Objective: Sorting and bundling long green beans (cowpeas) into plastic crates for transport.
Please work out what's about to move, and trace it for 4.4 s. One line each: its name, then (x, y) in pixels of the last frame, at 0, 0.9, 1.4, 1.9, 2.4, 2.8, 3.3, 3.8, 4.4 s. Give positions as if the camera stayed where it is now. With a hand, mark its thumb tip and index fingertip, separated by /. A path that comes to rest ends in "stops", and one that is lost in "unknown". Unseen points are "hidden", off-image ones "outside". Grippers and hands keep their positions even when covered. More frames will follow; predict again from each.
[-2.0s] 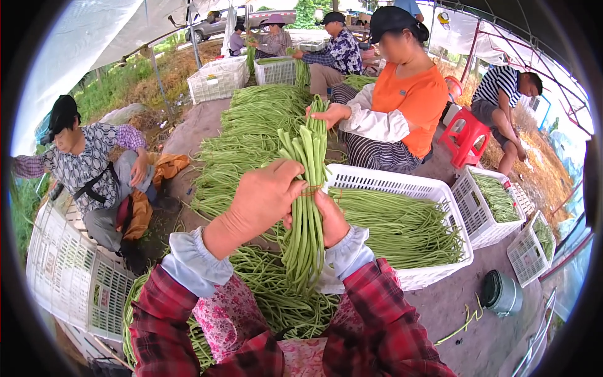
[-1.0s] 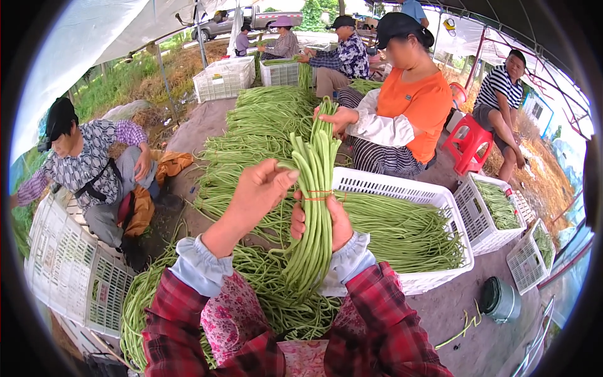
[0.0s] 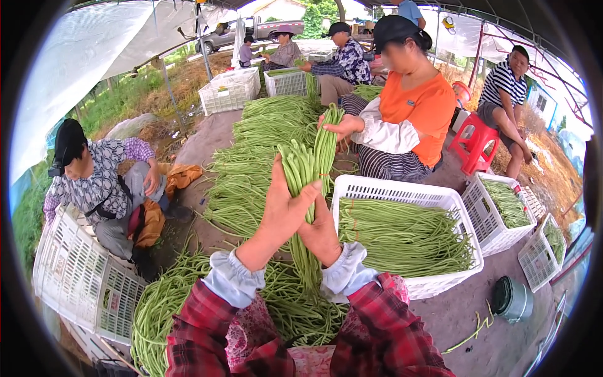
bundle of long green beans tied with a red rubber band: (304, 212) (326, 207) (328, 206) (347, 211) (347, 199) (337, 199) (333, 213) (335, 204) (337, 213)
pair of long green beans: hidden hidden hidden (307, 245) (290, 202) (313, 196) (314, 200) hidden hidden
left hand: (320, 184)/(293, 153) (317, 225)/(309, 224) (317, 218)/(318, 227) (275, 252)/(272, 266) (321, 234)/(312, 214) (331, 235)/(324, 219) (311, 227)/(319, 226) (326, 229)/(320, 210) (309, 220)/(309, 218)
right hand: (291, 213)/(304, 189) (343, 185)/(319, 183) (351, 183)/(320, 183) (395, 174)/(372, 168) (388, 169)/(366, 160) (354, 174)/(345, 165) (362, 175)/(350, 171) (358, 173)/(345, 171) (366, 177)/(351, 175)

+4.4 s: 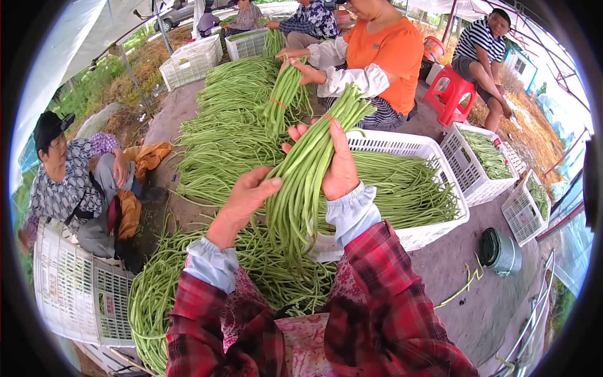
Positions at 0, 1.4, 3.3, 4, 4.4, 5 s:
bundle of long green beans tied with a red rubber band: (307, 165) (320, 160) (300, 167) (295, 164) (295, 164) (305, 170)
single long green bean: hidden hidden hidden (274, 194) (264, 229) (140, 269)
left hand: (277, 176)/(278, 174) (263, 197)/(266, 199) unknown
right hand: (335, 123)/(318, 122) (371, 116)/(344, 116) (362, 116)/(340, 115) (332, 121)/(300, 124) (329, 122)/(303, 128) (363, 119)/(339, 117)

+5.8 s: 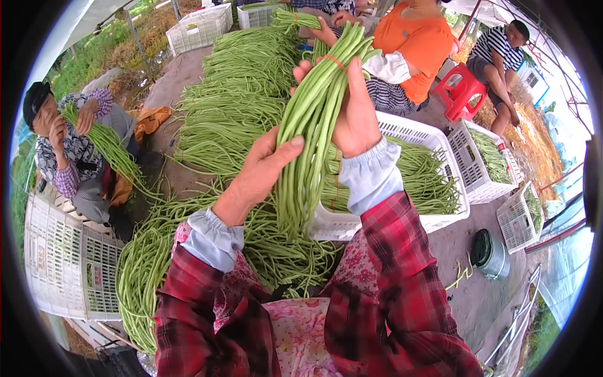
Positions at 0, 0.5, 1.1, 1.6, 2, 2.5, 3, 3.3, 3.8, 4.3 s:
bundle of long green beans tied with a red rubber band: (311, 121) (316, 96) (316, 79) (329, 103) (337, 110) (339, 127) (357, 140) (354, 144) (348, 136) (337, 130)
single long green bean: hidden hidden hidden hidden (308, 117) (290, 121) (296, 128) (287, 140) (351, 140) (327, 135)
left hand: (298, 138)/(307, 129) (295, 99)/(320, 114) (279, 94)/(285, 84) (304, 124)/(297, 118) (303, 119)/(304, 116) (271, 102)/(282, 106) (242, 118)/(250, 122) (245, 121)/(255, 126) (345, 124)/(344, 136) (308, 130)/(305, 140)
right hand: (358, 60)/(325, 60) (348, 42)/(317, 35) (352, 23)/(324, 21) (376, 62)/(344, 54) (380, 72)/(351, 64) (400, 78)/(373, 69) (432, 100)/(412, 91) (431, 99)/(411, 88) (416, 90)/(392, 80) (397, 78)/(375, 79)

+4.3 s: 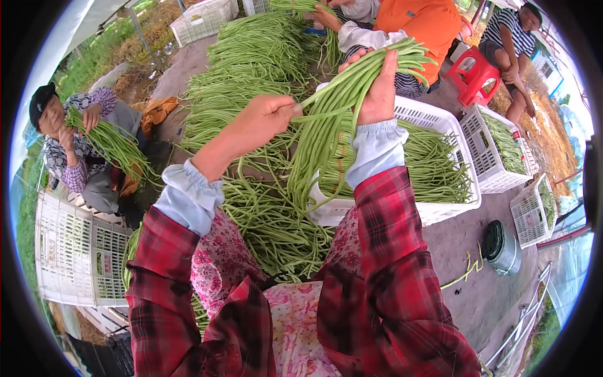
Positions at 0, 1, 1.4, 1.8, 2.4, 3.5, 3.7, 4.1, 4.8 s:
bundle of long green beans tied with a red rubber band: (332, 111) (320, 109) (317, 111) (308, 107) (302, 103) (310, 112) (307, 108) (314, 102) (322, 118)
single long green bean: hidden hidden hidden hidden hidden hidden hidden (301, 132) (176, 153)
left hand: (297, 112)/(295, 122) (119, 263)/(114, 263) (301, 143)/(301, 123) (300, 132)/(291, 113) (286, 121)/(278, 122) (274, 128)/(272, 115) (293, 135)/(282, 127) (299, 128)/(295, 139) (183, 160)/(186, 167)
right hand: (395, 54)/(371, 56) (384, 54)/(359, 43) (364, 55)/(328, 45) (325, 65)/(313, 60) (317, 73)/(305, 54) (325, 81)/(309, 59) (322, 80)/(308, 59) (331, 70)/(312, 59) (388, 62)/(367, 58)

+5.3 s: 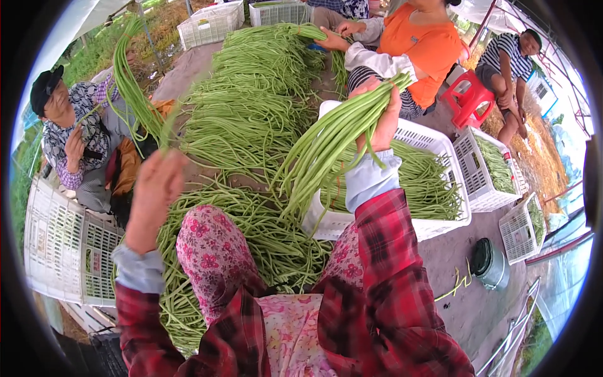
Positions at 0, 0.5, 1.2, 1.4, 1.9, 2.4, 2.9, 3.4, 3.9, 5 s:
bundle of long green beans tied with a red rubber band: (332, 139) (316, 122) (277, 113) (258, 94) (294, 117) (311, 118) (313, 122) (325, 127) (323, 133) (327, 130)
single long green bean: hidden hidden hidden hidden hidden (286, 97) (299, 124) (130, 202) hidden hidden
left hand: (172, 159)/(179, 168) (131, 236)/(126, 224) (279, 106)/(282, 93) (243, 80)/(269, 78) (264, 92)/(264, 101) (280, 98)/(277, 108) (289, 133)/(282, 135) (114, 229)/(113, 235) (222, 179)/(223, 163) (299, 137)/(293, 140)
right hand: (394, 86)/(375, 80) (351, 76)/(334, 74) (302, 83)/(281, 78) (287, 57)/(265, 47) (328, 58)/(299, 61) (339, 76)/(314, 79) (347, 79)/(318, 82) (372, 80)/(350, 73) (375, 80)/(350, 70) (374, 83)/(350, 77)

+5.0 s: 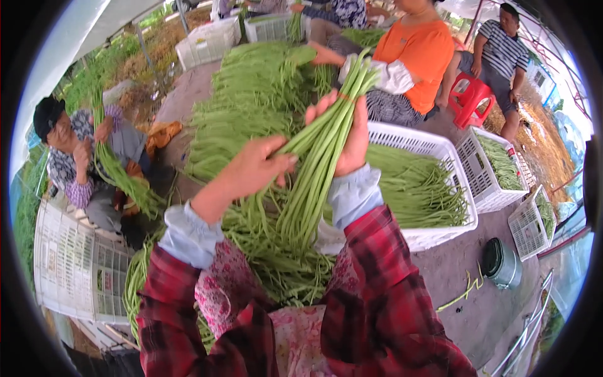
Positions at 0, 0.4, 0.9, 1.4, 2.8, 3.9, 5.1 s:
bundle of long green beans tied with a red rubber band: (322, 151) (337, 161) (369, 173) (384, 190) (388, 189) (389, 184) (373, 175)
single long green bean: hidden hidden hidden hidden hidden (373, 208) (155, 216)
left hand: (295, 160)/(290, 163) (296, 188)/(299, 184) (311, 201)/(313, 191) (308, 209)/(308, 200) (375, 228)/(372, 221) (362, 219)/(361, 229) (103, 234)/(110, 238)
right hand: (366, 98)/(340, 95) (403, 99)/(384, 96) (443, 121)/(422, 115) (466, 141)/(447, 134) (472, 146)/(457, 141) (454, 137)/(441, 138) (450, 134)/(438, 135)

